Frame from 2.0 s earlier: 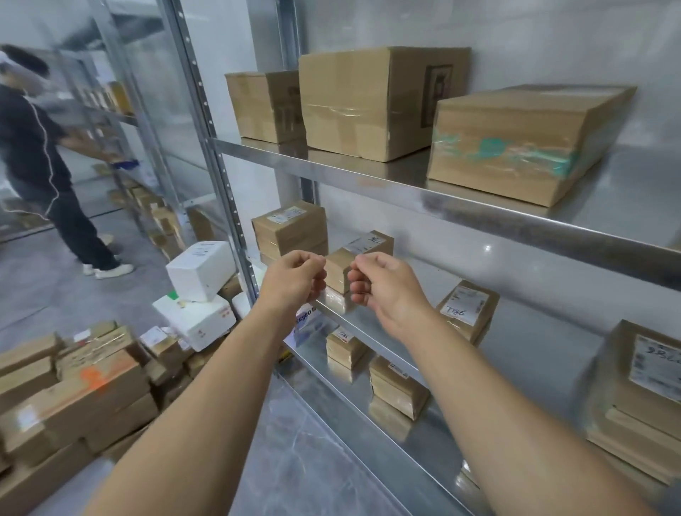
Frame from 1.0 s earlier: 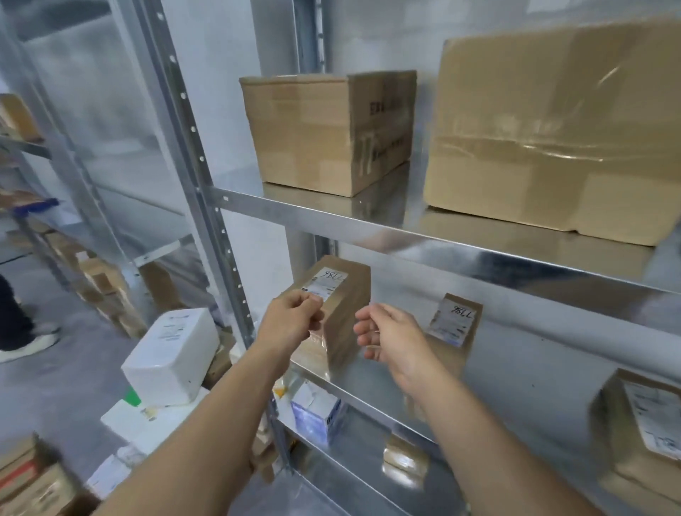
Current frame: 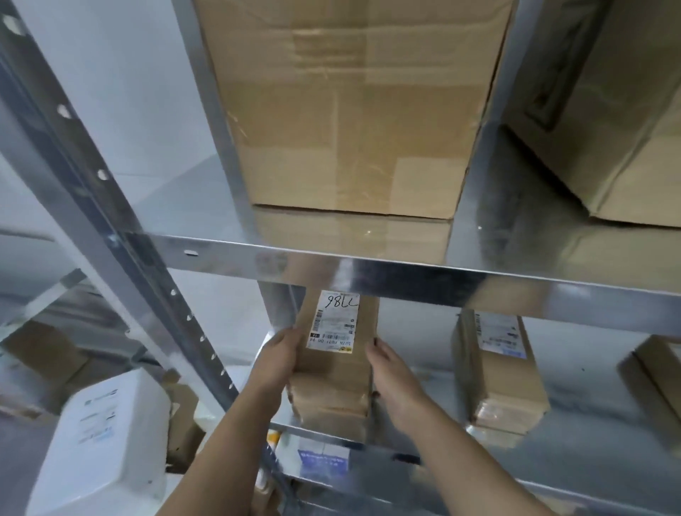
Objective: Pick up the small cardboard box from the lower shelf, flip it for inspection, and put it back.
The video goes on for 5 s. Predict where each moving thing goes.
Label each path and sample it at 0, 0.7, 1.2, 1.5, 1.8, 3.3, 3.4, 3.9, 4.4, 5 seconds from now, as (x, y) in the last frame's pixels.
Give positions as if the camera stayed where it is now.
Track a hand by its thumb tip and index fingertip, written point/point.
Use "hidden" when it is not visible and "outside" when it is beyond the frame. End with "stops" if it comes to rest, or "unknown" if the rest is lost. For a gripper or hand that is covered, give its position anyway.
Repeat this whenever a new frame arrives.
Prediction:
small cardboard box printed FuLuWa: (335, 340) (346, 352) (346, 351) (347, 350) (349, 350) (355, 366) (353, 366) (360, 362) (354, 381) (354, 370)
left hand: (303, 324)/(313, 332) (306, 332)/(319, 332) (307, 332)/(317, 337) (303, 333)/(322, 343) (302, 334)/(324, 343) (300, 358)/(318, 353) (298, 357)/(318, 350) (300, 349)/(310, 355) (300, 337)/(316, 331) (314, 340)/(320, 330)
right hand: (365, 334)/(361, 333) (377, 365)/(387, 351) (383, 362)/(386, 354) (383, 364)/(379, 357) (384, 365)/(380, 356) (391, 362)/(388, 352) (391, 360)/(389, 351) (403, 354)/(391, 350) (401, 348)/(388, 350) (408, 342)/(389, 336)

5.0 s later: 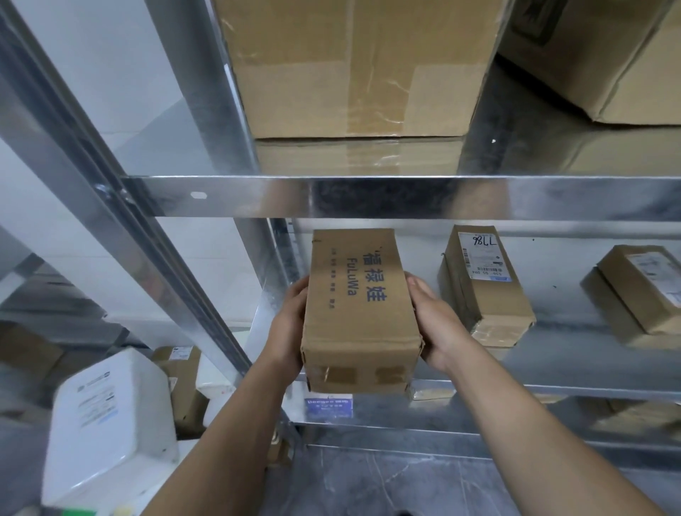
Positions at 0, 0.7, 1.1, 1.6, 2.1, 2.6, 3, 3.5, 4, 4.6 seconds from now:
small cardboard box printed FuLuWa: (360, 311) (360, 307) (359, 311) (359, 312) (359, 318) (372, 318) (375, 319) (369, 330) (375, 333) (365, 330)
left hand: (319, 287)/(322, 278) (319, 283)/(322, 275) (319, 285)/(321, 276) (318, 292)/(319, 281) (307, 291)/(317, 291) (312, 292)/(327, 279) (304, 303)/(314, 288) (316, 304)/(330, 297) (324, 308)/(337, 297) (319, 308)/(332, 292)
right hand: (409, 277)/(390, 274) (404, 281)/(391, 274) (404, 286)/(390, 278) (404, 286)/(390, 280) (411, 282)/(397, 290) (423, 268)/(392, 277) (431, 272)/(403, 284) (422, 284)/(413, 294) (411, 288)/(396, 313) (407, 268)/(401, 293)

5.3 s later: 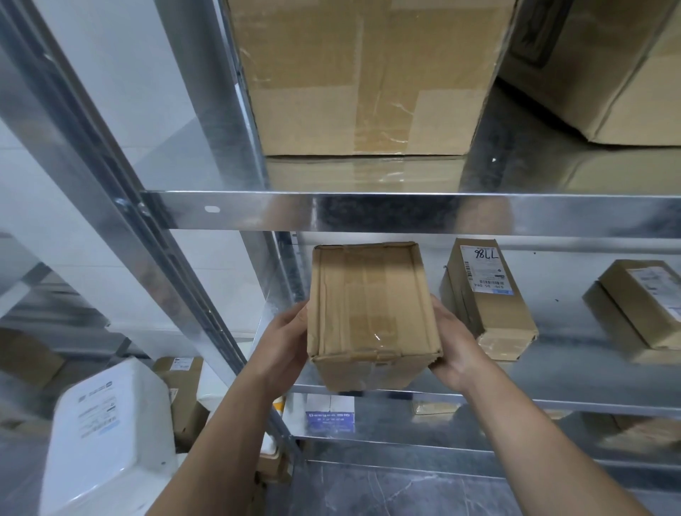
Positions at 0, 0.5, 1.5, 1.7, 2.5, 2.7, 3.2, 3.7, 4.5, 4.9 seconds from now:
small cardboard box printed FuLuWa: (371, 315) (375, 314) (363, 345) (362, 344) (368, 338) (368, 332) (374, 338) (374, 316) (376, 332) (365, 328)
left hand: (317, 309)/(335, 310) (321, 312)/(334, 308) (314, 300)/(333, 302) (312, 294)/(331, 300) (323, 311)/(329, 303) (323, 303)/(324, 289) (318, 303)/(335, 305) (319, 303)/(335, 292) (321, 311)/(329, 305) (318, 297)/(327, 304)
right hand: (409, 294)/(399, 288) (411, 298)/(399, 289) (413, 296)/(398, 303) (412, 296)/(398, 303) (408, 305)/(403, 305) (415, 298)/(399, 302) (420, 312)/(404, 310) (418, 300)/(412, 298) (416, 301)/(404, 300) (410, 299)/(402, 303)

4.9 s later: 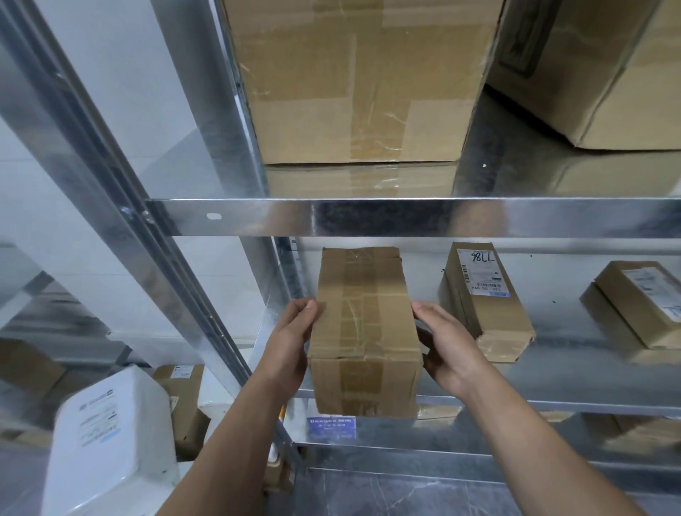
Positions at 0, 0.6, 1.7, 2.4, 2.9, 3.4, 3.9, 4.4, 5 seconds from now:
small cardboard box printed FuLuWa: (364, 331) (370, 325) (368, 326) (363, 328) (362, 328) (364, 322) (364, 311) stops
left hand: (317, 301)/(327, 308) (323, 324)/(331, 299) (333, 317)/(330, 303) (335, 323)/(332, 322) (340, 322)/(338, 324) (334, 323)/(333, 320) (328, 303)/(329, 298) (302, 290)/(334, 300) (322, 270)/(327, 281)
right hand: (408, 302)/(400, 306) (414, 313)/(403, 308) (396, 307)/(391, 309) (379, 319)/(376, 323) (381, 322)/(374, 322) (383, 319)/(384, 304) (422, 278)/(404, 286) (427, 275)/(400, 288) (389, 269)/(392, 280)

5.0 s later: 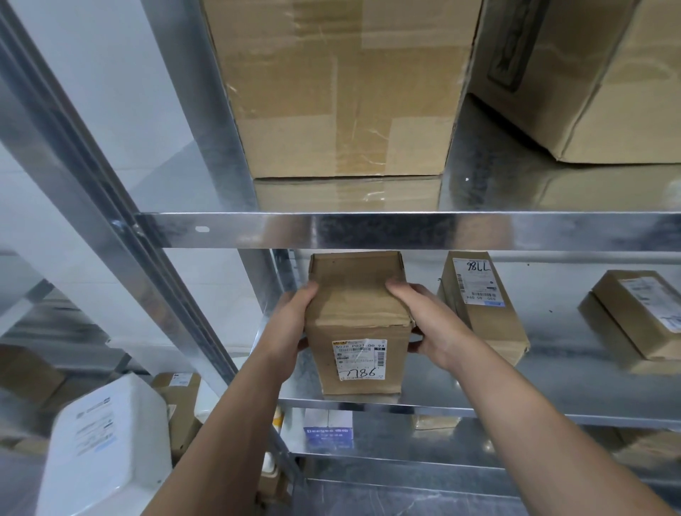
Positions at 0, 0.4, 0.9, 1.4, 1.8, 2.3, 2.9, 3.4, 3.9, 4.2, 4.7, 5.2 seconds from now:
small cardboard box printed FuLuWa: (359, 322) (359, 323) (357, 324) (358, 322) (360, 310) (363, 329) (359, 333) (362, 335) (364, 342) (364, 342) (364, 338) (363, 318)
left hand: (314, 280)/(321, 290) (327, 291)/(326, 298) (325, 295)/(323, 298) (327, 293)/(326, 297) (314, 277)/(327, 295) (298, 275)/(324, 295) (319, 322)/(331, 310) (340, 322)/(333, 321) (340, 327)/(336, 326) (339, 324)/(335, 324) (340, 325)/(335, 323) (336, 326)/(329, 311)
right hand: (381, 279)/(385, 290) (375, 289)/(385, 293) (375, 293)/(382, 296) (374, 288)/(383, 292) (399, 265)/(390, 279) (417, 268)/(397, 282) (393, 316)/(394, 308) (371, 315)/(375, 315) (377, 322)/(373, 325) (377, 321)/(373, 323) (376, 319)/(375, 320) (398, 282)/(391, 289)

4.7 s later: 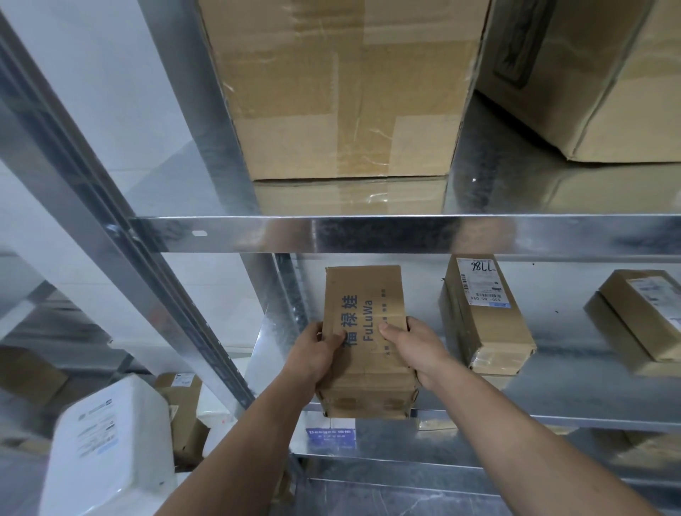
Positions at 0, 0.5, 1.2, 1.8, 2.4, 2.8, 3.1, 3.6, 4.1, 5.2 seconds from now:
small cardboard box printed FuLuWa: (366, 340) (366, 320) (365, 323) (368, 323) (369, 322) (378, 319) (378, 320) (364, 324) (361, 337) (362, 326)
left hand: (342, 327)/(336, 325) (338, 328)/(331, 314) (314, 273)/(337, 298) (335, 294)/(334, 306) (338, 294)/(337, 304) (305, 286)/(323, 313) (303, 313)/(317, 328) (293, 317)/(294, 326) (308, 307)/(299, 320) (309, 313)/(307, 316)
right hand: (379, 321)/(378, 322) (401, 284)/(394, 290) (407, 263)/(392, 284) (387, 284)/(397, 295) (390, 283)/(400, 292) (413, 280)/(406, 288) (425, 285)/(412, 290) (433, 313)/(422, 308) (404, 293)/(403, 320) (404, 301)/(413, 311)

